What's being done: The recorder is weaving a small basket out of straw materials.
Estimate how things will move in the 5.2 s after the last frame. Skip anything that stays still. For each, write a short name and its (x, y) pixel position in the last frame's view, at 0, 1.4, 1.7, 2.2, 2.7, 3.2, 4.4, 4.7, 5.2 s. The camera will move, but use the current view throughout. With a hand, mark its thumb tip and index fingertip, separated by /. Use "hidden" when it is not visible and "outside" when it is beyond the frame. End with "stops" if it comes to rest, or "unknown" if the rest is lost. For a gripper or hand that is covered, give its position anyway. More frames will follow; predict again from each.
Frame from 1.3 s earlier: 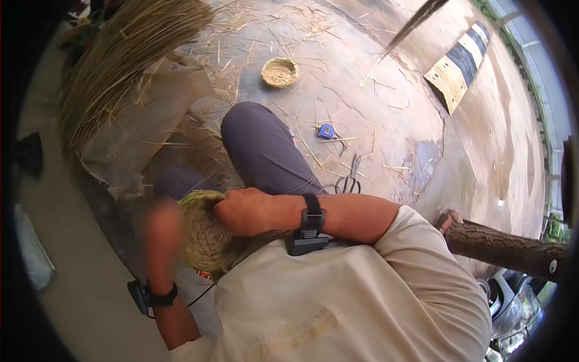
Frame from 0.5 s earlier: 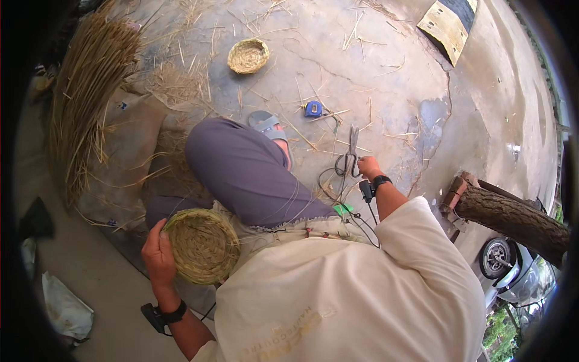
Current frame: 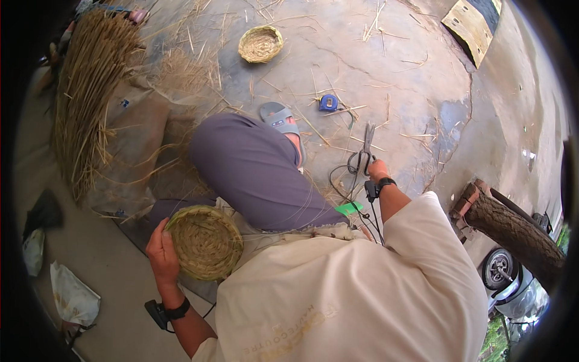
woven straw basket with greenish rim: (204, 242) (205, 241) (208, 237) (202, 264) (207, 258) (206, 258) (206, 257) (203, 259) (203, 262)
large black scissors: (364, 154) (362, 147) (372, 130) (333, 89) (160, 303) (147, 292) (141, 288) (129, 292) (135, 293)
left hand: (164, 232)/(166, 220) (166, 231)/(166, 221) (170, 231)/(170, 224) (170, 266)/(167, 260) (175, 265)/(170, 259) (174, 266)/(168, 260) (172, 264)/(167, 257) (172, 269)/(163, 262) (171, 272)/(165, 268)
right hand: (370, 167)/(370, 165) (366, 156)/(370, 159) (379, 130)/(373, 133) (356, 68)/(331, 55) (247, 258)/(226, 226) (214, 255)/(202, 230) (202, 251)/(204, 227) (189, 265)/(178, 228) (197, 255)/(165, 240)

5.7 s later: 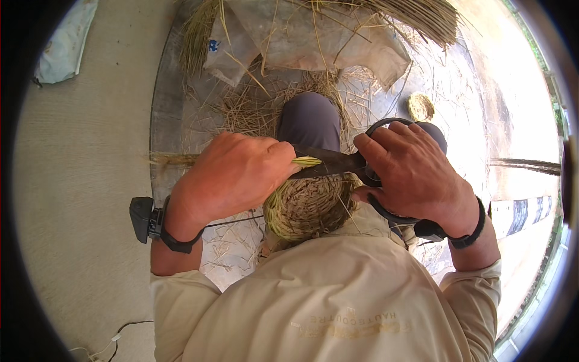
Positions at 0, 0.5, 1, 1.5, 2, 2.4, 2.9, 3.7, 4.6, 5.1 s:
woven straw basket with greenish rim: (309, 201) (311, 201) (315, 196) (315, 196) (315, 196) (313, 192) (310, 189) (306, 175) (309, 156) (300, 164)
large black scissors: (355, 164) (354, 166) (378, 138) (466, 142) hidden hidden hidden hidden hidden hidden
greenish straw tail: (231, 161) (227, 158) (210, 130) hidden hidden hidden hidden hidden hidden hidden
flat metal weaving needle: hidden hidden hidden hidden hidden hidden hidden (340, 159) (339, 142) (331, 144)
left hand: (287, 171)/(275, 165) (290, 169)/(272, 164) (235, 125)/(230, 118) (230, 129)/(234, 116) (249, 167)/(252, 159) (285, 205)/(263, 157) (267, 185)/(261, 151) (262, 165)/(256, 133) (268, 134)/(265, 111) (270, 179)/(254, 141)
right hand: (362, 190)/(368, 148) (364, 188)/(379, 165) (382, 167)/(393, 135) (464, 153)/(467, 140) (425, 206)/(428, 200) (397, 228)/(397, 227) (401, 213)/(397, 214) (356, 189)/(365, 177) (343, 159)/(348, 135) (335, 157)/(342, 133)

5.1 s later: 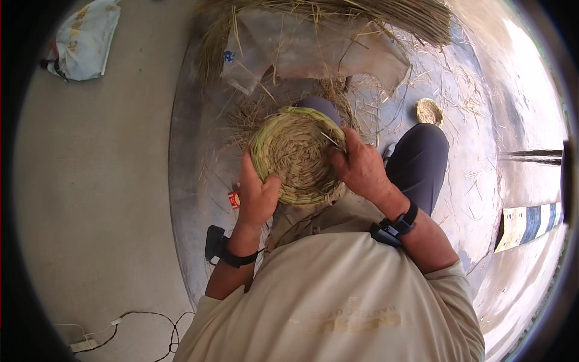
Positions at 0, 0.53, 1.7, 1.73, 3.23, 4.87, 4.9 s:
woven straw basket with greenish rim: (299, 156) (302, 147) (448, 148) (445, 151) (434, 119) stops
left hand: (274, 171)/(261, 137) (275, 162)/(258, 130) (307, 131)/(302, 108) (305, 131)/(300, 108) (360, 186)/(362, 148) (178, 171)/(175, 173) (174, 169)/(172, 171)
right hand: (335, 152)/(341, 131) (335, 149)/(343, 134) (461, 164)/(461, 167) (459, 164)/(459, 168) (395, 177)/(382, 159) (520, 223)/(522, 215) (520, 222)/(523, 214)

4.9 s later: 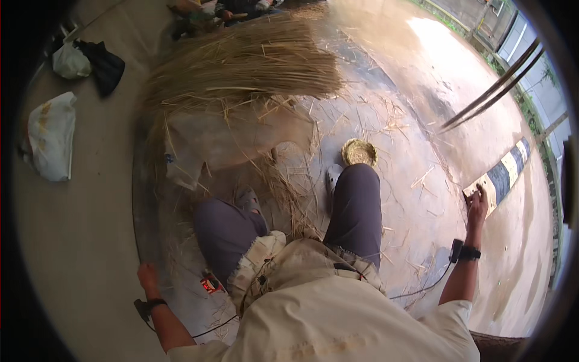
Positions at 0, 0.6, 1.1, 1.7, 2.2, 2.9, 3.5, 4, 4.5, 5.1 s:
handful of long straw stalks: hidden hidden hidden hidden hidden hidden (247, 92) (241, 96) (270, 136) (252, 154)
left hand: (149, 265)/(148, 267) (136, 262)/(133, 265) (144, 239)/(140, 235) (229, 170)/(227, 158) (278, 178)/(276, 171) (283, 172)/(279, 168) (282, 170)/(280, 165) (281, 168)/(280, 160) (270, 138)/(273, 119) (271, 153)/(272, 157)
right hand: (477, 191)/(477, 184) (504, 219)/(507, 217) (428, 224)/(423, 216) (361, 274)/(355, 273) (333, 104)/(331, 102) (299, 62)/(298, 59) (276, 96)/(281, 92) (269, 91)/(268, 87) (298, 147)/(296, 143) (278, 113)/(261, 85)

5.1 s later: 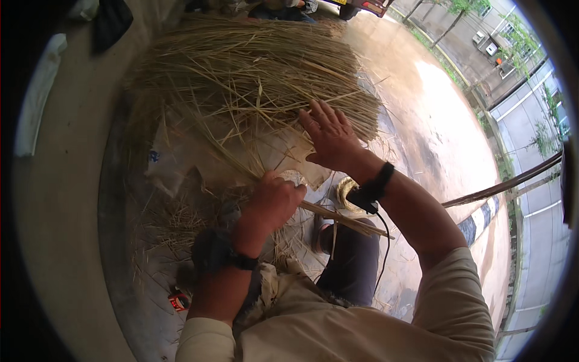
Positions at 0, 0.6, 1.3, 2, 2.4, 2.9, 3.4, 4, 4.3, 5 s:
handful of long straw stalks: (271, 187) (240, 220) (235, 217) (258, 201) (288, 217) (348, 252) (282, 244) (298, 250) (304, 259) (267, 252)
left hand: (295, 194)/(294, 197) (242, 224)/(236, 219) (252, 213)/(253, 211) (252, 195)/(257, 190) (256, 211)/(258, 215) (322, 277)/(313, 271) (271, 265)/(255, 264) (284, 268)/(268, 268) (283, 274)/(269, 271) (259, 270)/(240, 273)
right hand: (312, 149)/(304, 110) (318, 106)/(312, 86) (276, 156)/(282, 152) (382, 197)/(372, 195) (374, 250)/(368, 235) (373, 235)/(349, 237) (436, 203)/(432, 197) (331, 270)/(330, 248) (337, 247)/(320, 268) (402, 216)/(400, 204)

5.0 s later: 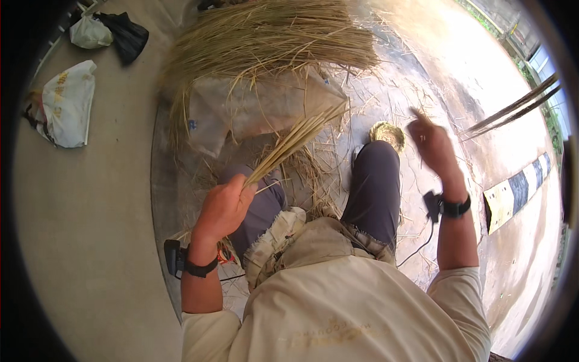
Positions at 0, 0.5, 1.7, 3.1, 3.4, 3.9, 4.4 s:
handful of long straw stalks: (262, 170) (281, 191) (274, 210) (296, 206) (305, 208) (299, 194) (289, 193)
left hand: (254, 186)/(241, 192) (274, 201)/(257, 202) (263, 213)/(252, 208) (279, 216)/(258, 213) (287, 232)/(271, 226) (283, 200)/(273, 197) (268, 203)/(264, 205)
right hand: (412, 134)/(408, 122) (318, 189)/(312, 174) (293, 224)/(277, 185) (339, 199)/(345, 199) (339, 182)/(356, 187) (332, 193)/(338, 193) (339, 186)/(343, 194)

